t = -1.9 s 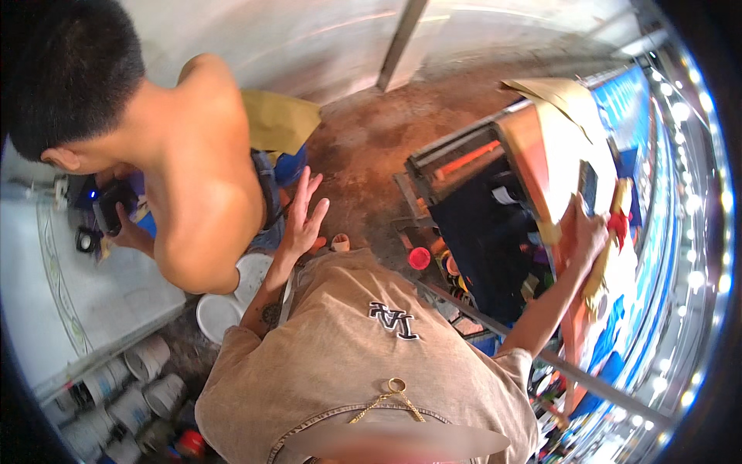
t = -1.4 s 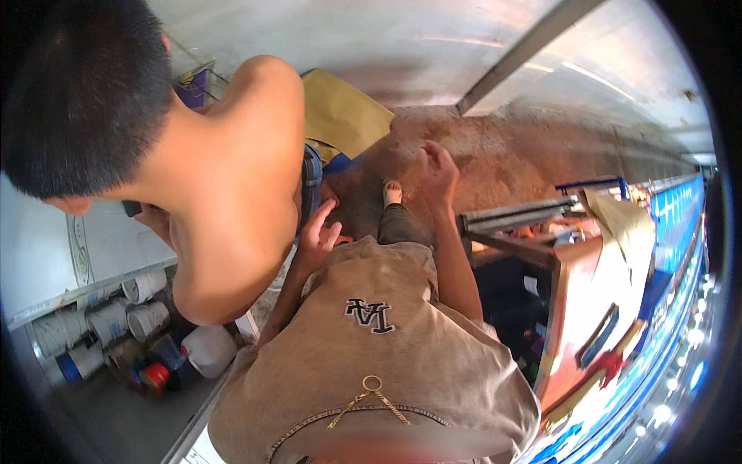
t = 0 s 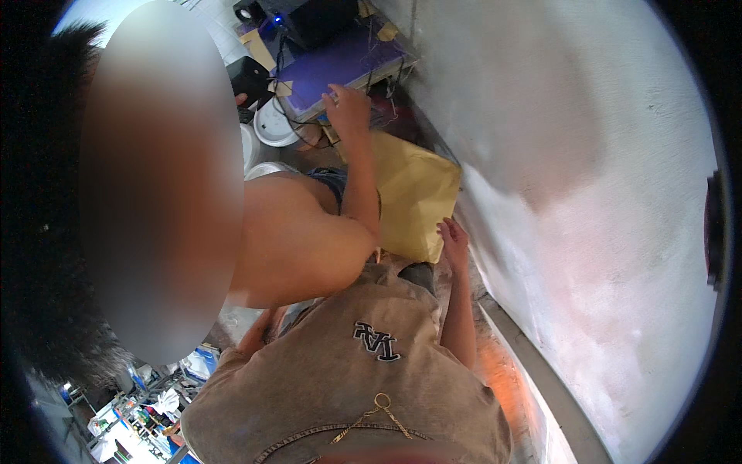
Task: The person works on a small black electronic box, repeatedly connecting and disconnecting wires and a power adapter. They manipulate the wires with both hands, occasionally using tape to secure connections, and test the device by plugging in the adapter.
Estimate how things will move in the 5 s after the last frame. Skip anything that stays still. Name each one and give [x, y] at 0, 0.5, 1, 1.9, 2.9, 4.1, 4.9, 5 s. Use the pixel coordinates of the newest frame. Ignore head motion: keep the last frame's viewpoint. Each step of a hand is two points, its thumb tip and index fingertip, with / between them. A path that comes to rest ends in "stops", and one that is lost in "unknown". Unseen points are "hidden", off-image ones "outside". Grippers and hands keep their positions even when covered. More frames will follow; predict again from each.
small black satellite speaker: [247, 80] [247, 80] [247, 80] [244, 52] [251, 57] [253, 51] stops
black subwoofer box with blue light: [315, 20] [315, 20] [315, 20] [315, 20] [315, 20] [315, 20] [246, 7] [244, 7]
left hand: [312, 270]/[311, 259] [377, 266]/[376, 238] [316, 104]/[299, 88] [270, 80]/[254, 58] [207, 21]/[186, 24] [242, 28]/[196, 22] [206, 35]/[184, 12] [205, 36]/[185, 12]
right hand: [442, 224]/[442, 219] [375, 86]/[374, 76] [312, 30]/[314, 26] [249, 64]/[273, 28] [263, 67]/[284, 30] outside outside outside

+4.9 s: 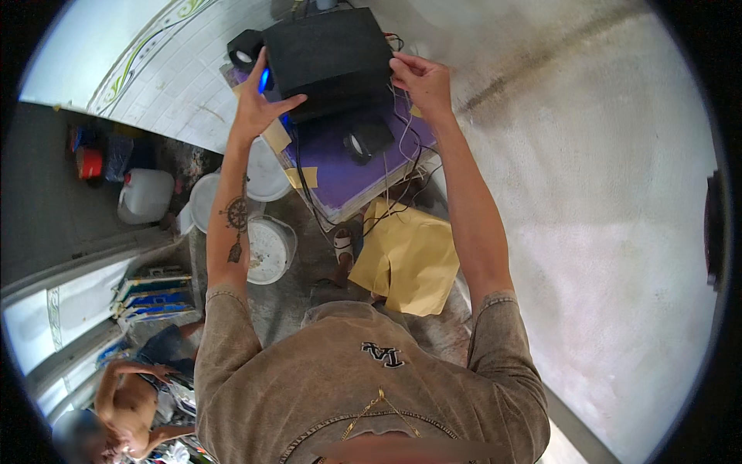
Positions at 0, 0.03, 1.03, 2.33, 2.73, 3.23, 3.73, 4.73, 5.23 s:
black subwoofer box with blue light: [328, 64] [327, 63] [355, 80] [333, 75] [336, 74] [338, 76] [330, 73] stops
thin white speaker wire: [405, 130] [406, 129] [394, 86] [398, 111] [401, 105] [390, 103] [396, 99] [405, 97] [404, 94]
left hand: [304, 97]/[266, 50] [301, 97]/[266, 49] [350, 88]/[373, 47] [355, 83]/[377, 62] [354, 85]/[376, 67] [355, 82]/[374, 63] [376, 20]/[372, 24] [380, 19]/[367, 44] [377, 14]/[362, 44]
right hand: [390, 60]/[390, 55] [389, 62]/[389, 57] [400, 105]/[404, 97] [400, 71]/[395, 84] [398, 60]/[392, 70] [378, 62]/[373, 64] [372, 66]/[369, 72] [384, 64]/[381, 68] [380, 61]/[380, 67]

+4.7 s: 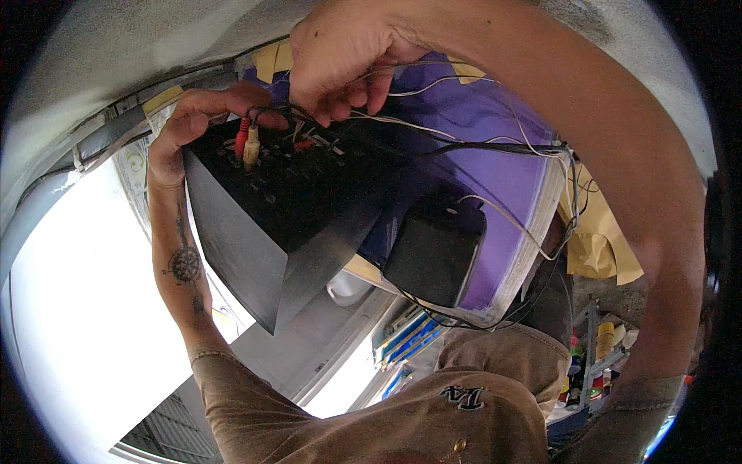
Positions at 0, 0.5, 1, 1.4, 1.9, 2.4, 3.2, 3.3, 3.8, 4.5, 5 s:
thin white speaker wire: [415, 90] [406, 90] [404, 92] [403, 93] [409, 93] [409, 94] [409, 93] [409, 93] [409, 93] [411, 91] [325, 109]
left hand: [188, 128]/[263, 119] [175, 140]/[257, 135] [170, 142]/[254, 133] [178, 143]/[251, 129] [192, 144]/[248, 132] [198, 141]/[249, 134] [203, 143]/[250, 136] stops
right hand: [308, 115]/[316, 121] [297, 124]/[314, 123] [291, 113]/[303, 118] [297, 110]/[305, 122] [296, 116]/[305, 120] [279, 133]/[313, 127] [285, 144]/[315, 129] [285, 145]/[314, 129] [289, 138]/[314, 129] [297, 121]/[313, 118] [300, 102]/[321, 108]

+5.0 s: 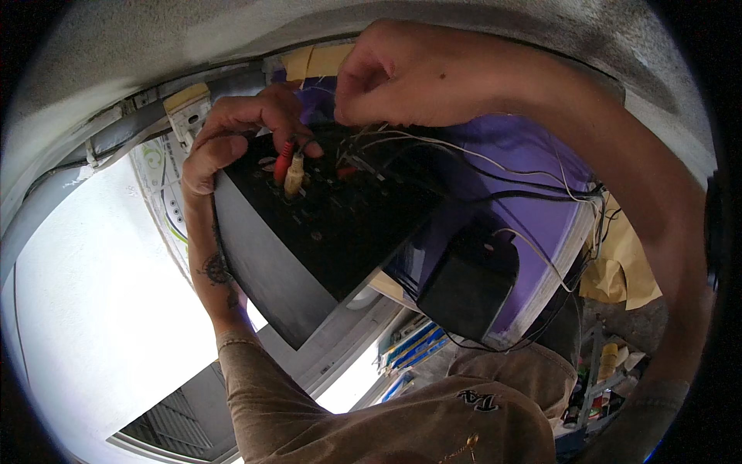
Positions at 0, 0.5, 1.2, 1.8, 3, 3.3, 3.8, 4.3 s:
thin white speaker wire: [371, 128] [414, 113] [322, 100] [290, 96] [266, 96] [268, 94] [272, 88] [272, 85]
left hand: [236, 155]/[287, 145] [238, 151]/[292, 140] [206, 88]/[243, 67] [221, 93]/[234, 54] [235, 99]/[249, 85] [239, 98]/[249, 82] [247, 101]/[250, 77] [248, 97]/[249, 73]
right hand: [347, 119]/[365, 125] [345, 70]/[354, 90] [300, 78]/[305, 78] [292, 94]/[299, 88] [275, 107]/[279, 94] [275, 101]/[280, 92] [279, 88]/[288, 91] [283, 87]/[297, 96]

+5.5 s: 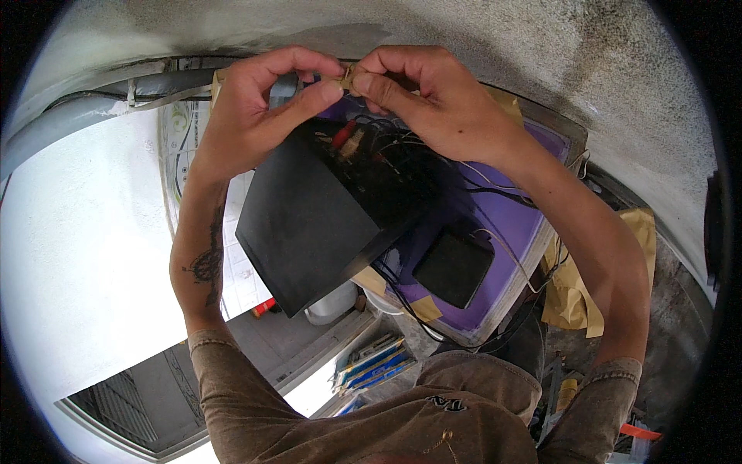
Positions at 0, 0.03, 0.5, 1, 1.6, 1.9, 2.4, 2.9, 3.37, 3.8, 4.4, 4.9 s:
thin white speaker wire: [349, 81] [349, 82] [349, 80] [347, 77] [347, 81] [348, 87] [401, 142] [388, 143] [386, 141] [383, 141] stops
left hand: [328, 88]/[329, 78] [329, 89]/[332, 80] [329, 81]/[337, 74] [318, 78]/[323, 72] [314, 82]/[320, 75] [326, 86]/[330, 79] [302, 116]/[338, 117] [279, 121]/[348, 132] [289, 124]/[344, 139] [291, 127]/[344, 138] [295, 135]/[341, 139] [295, 135]/[342, 139]
right hand: [359, 86]/[355, 89] [358, 86]/[354, 89] [357, 87]/[359, 93] [356, 86]/[357, 92] [358, 91]/[359, 93] [364, 90]/[359, 92] [408, 125]/[411, 132] [396, 132]/[399, 131] [393, 129]/[399, 132] [384, 125]/[392, 124] [382, 126]/[390, 127] [382, 132]/[390, 133]

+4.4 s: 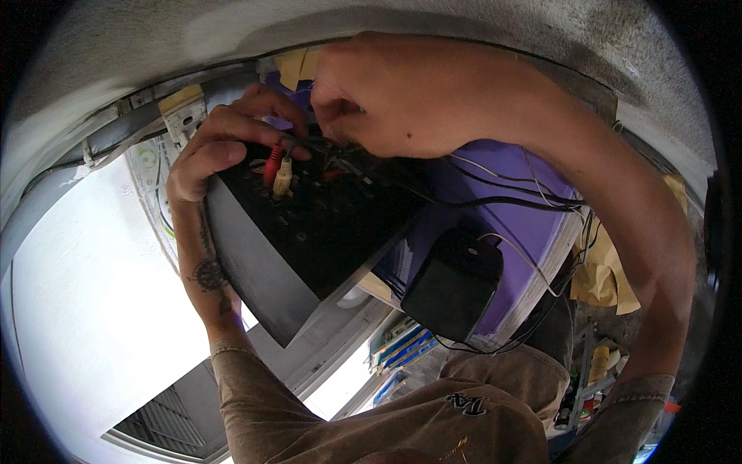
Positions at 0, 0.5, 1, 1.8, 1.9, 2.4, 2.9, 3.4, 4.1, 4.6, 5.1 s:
thin white speaker wire: [339, 148] [336, 151] [336, 153] [337, 155] [337, 155] [343, 156] [452, 125] stops
right hand: [334, 129]/[350, 124] [335, 136]/[350, 131] [340, 141]/[352, 133] [348, 146]/[347, 138] [346, 146]/[345, 138] [339, 153]/[342, 144] [335, 168]/[338, 147] [341, 168]/[335, 147] [325, 166]/[340, 149] [322, 165]/[340, 147] [343, 152]/[346, 144]

